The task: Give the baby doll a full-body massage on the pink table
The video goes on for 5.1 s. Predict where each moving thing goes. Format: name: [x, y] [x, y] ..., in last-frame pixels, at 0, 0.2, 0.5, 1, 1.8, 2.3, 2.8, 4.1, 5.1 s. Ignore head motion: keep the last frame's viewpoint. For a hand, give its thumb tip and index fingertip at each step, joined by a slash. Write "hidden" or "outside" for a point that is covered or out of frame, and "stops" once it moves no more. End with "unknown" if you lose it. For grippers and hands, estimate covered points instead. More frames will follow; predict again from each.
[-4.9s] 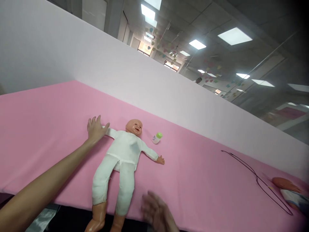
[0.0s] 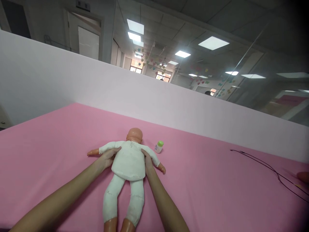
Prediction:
left hand: [125, 145]/[126, 150] [119, 153]/[121, 150] [131, 154]/[129, 145] [134, 158]/[132, 157] [158, 134]/[162, 140] [143, 138]/[147, 137] [138, 139]/[152, 144] unknown

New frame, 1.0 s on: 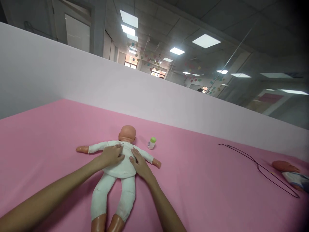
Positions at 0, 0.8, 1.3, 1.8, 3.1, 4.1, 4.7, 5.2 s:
left hand: [126, 154]/[124, 154] [151, 130]/[155, 136] [134, 135]/[139, 133] [128, 135]/[143, 140] unknown
right hand: [130, 157]/[131, 149] [147, 141]/[149, 134] [125, 145]/[133, 132] [131, 139]/[132, 130] [128, 151]/[126, 149] [126, 157]/[123, 162] [126, 163]/[122, 168] [124, 163]/[121, 168]

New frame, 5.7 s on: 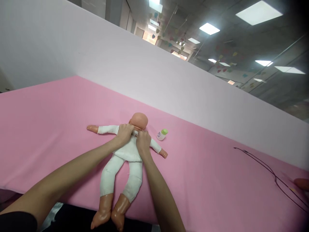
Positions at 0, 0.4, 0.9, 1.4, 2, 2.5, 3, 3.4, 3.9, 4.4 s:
left hand: [131, 130]/[130, 134] [126, 135]/[127, 140] unknown
right hand: [139, 134]/[138, 137] [138, 140]/[136, 142] [135, 146]/[135, 148] [135, 151]/[133, 154] [134, 161]/[130, 163] [140, 134]/[140, 136] [140, 137]/[137, 138] [137, 141]/[135, 145] [135, 146]/[133, 151] [136, 150]/[132, 155]

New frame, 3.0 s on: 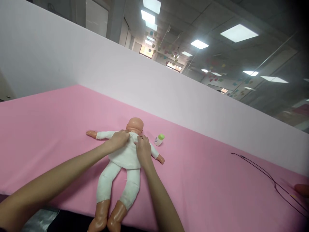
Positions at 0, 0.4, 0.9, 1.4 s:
right hand: [137, 142]/[135, 143] [135, 145]/[133, 150] [132, 151]/[130, 155] [133, 155]/[130, 160]

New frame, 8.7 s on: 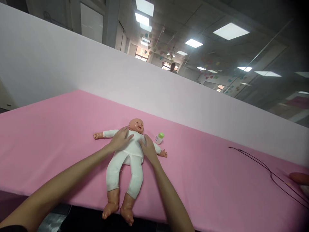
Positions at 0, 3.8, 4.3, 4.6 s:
left hand: [132, 136]/[128, 132] [134, 118]/[133, 125] stops
right hand: [142, 139]/[142, 136] [141, 121]/[138, 121] stops

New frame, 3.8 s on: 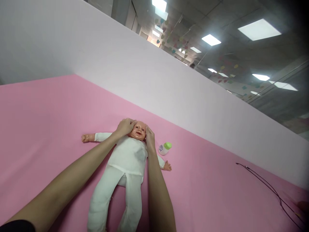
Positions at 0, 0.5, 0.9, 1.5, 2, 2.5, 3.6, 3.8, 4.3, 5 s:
left hand: [137, 121]/[136, 129] [138, 121]/[135, 129] [138, 120]/[134, 130] [136, 141]/[139, 128] [137, 141]/[138, 129] [121, 144]/[122, 135] [119, 140]/[118, 134] [121, 152]/[126, 152] [112, 133]/[110, 134] [116, 141]/[118, 137]
right hand: [146, 126]/[142, 124] [146, 126]/[142, 125] [147, 125]/[142, 124] [140, 144]/[145, 124] [140, 143]/[146, 124] [143, 154]/[145, 145] [158, 160]/[161, 153] [149, 165]/[144, 159] [162, 159]/[162, 158] [154, 163]/[154, 156]

